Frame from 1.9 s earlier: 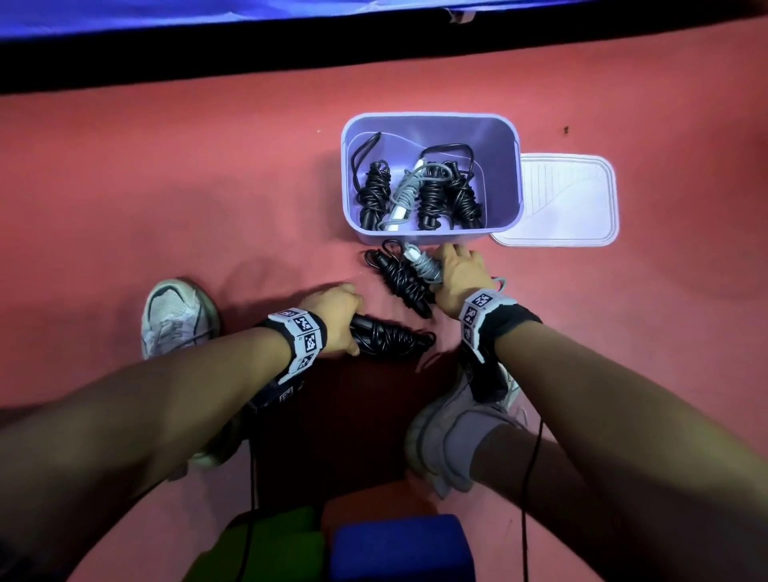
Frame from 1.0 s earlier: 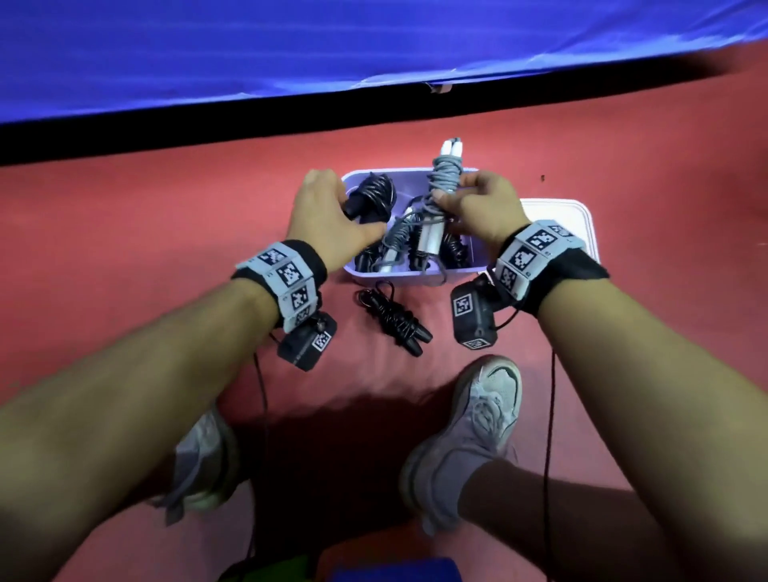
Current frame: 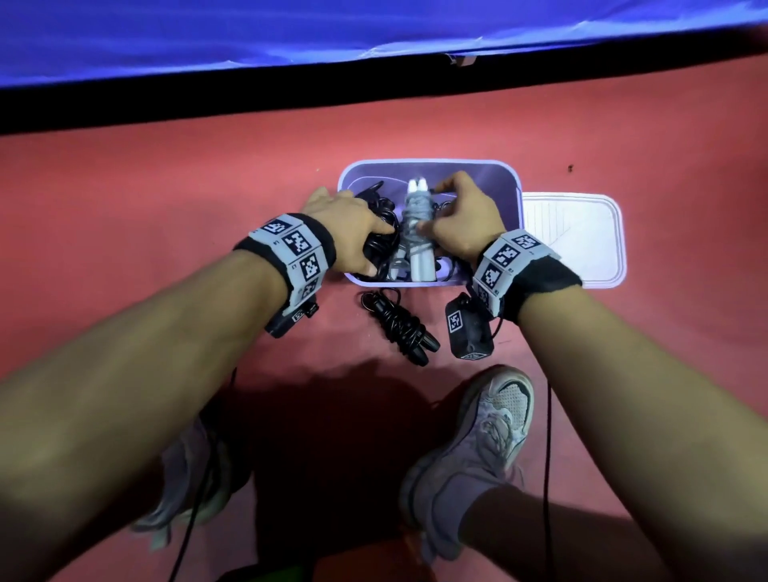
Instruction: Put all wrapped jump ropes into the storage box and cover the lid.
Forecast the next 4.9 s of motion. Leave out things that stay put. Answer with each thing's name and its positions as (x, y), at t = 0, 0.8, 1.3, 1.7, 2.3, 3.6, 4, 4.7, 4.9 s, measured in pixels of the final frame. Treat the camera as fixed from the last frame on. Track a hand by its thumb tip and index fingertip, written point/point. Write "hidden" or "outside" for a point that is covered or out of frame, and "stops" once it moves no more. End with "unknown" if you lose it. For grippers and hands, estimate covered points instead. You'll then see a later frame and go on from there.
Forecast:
black wrapped jump rope: (401, 326) (401, 326) (401, 326) (400, 325) (381, 326) (472, 227) (478, 226) stops
pale lavender box lid: (566, 239) (566, 239) (566, 239) (566, 239) (566, 239) (566, 239) (566, 239) (567, 244) (598, 233)
left hand: (376, 268)/(393, 225) (398, 271)/(394, 225) (390, 321)/(387, 314) (363, 347)/(387, 298) (348, 318)/(347, 297) (443, 248)/(448, 252) (504, 291)/(518, 274) (483, 281)/(515, 273) (492, 281)/(513, 266)
right hand: (418, 223)/(435, 197) (436, 241)/(426, 233) (417, 315)/(428, 323) (404, 356)/(410, 306) (391, 357)/(399, 296) (485, 238)/(477, 238) (542, 293)/(539, 279) (524, 291)/(517, 283) (575, 265)/(571, 255)

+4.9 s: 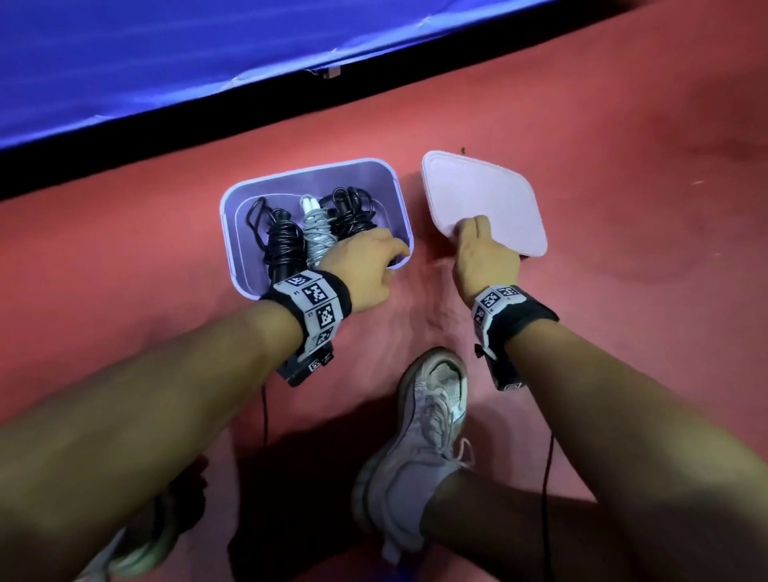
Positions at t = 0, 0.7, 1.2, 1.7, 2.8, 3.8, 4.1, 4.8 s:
pale lavender box lid: (485, 205) (435, 128) (337, 203) (327, 225) (325, 233) (316, 236) (318, 235) (325, 237)
left hand: (385, 270)/(405, 253) (343, 134)/(360, 133) (232, 216)/(231, 182) (244, 263)/(237, 228) (248, 282)/(213, 217) (258, 296)/(243, 212) (288, 310)/(277, 200) (314, 216)/(283, 169)
right hand: (467, 240)/(465, 231) (396, 164)/(408, 164) (403, 213)/(431, 177) (394, 237)/(399, 196) (392, 248)/(400, 196) (363, 287)/(358, 177) (366, 286)/(338, 172) (363, 283)/(328, 171)

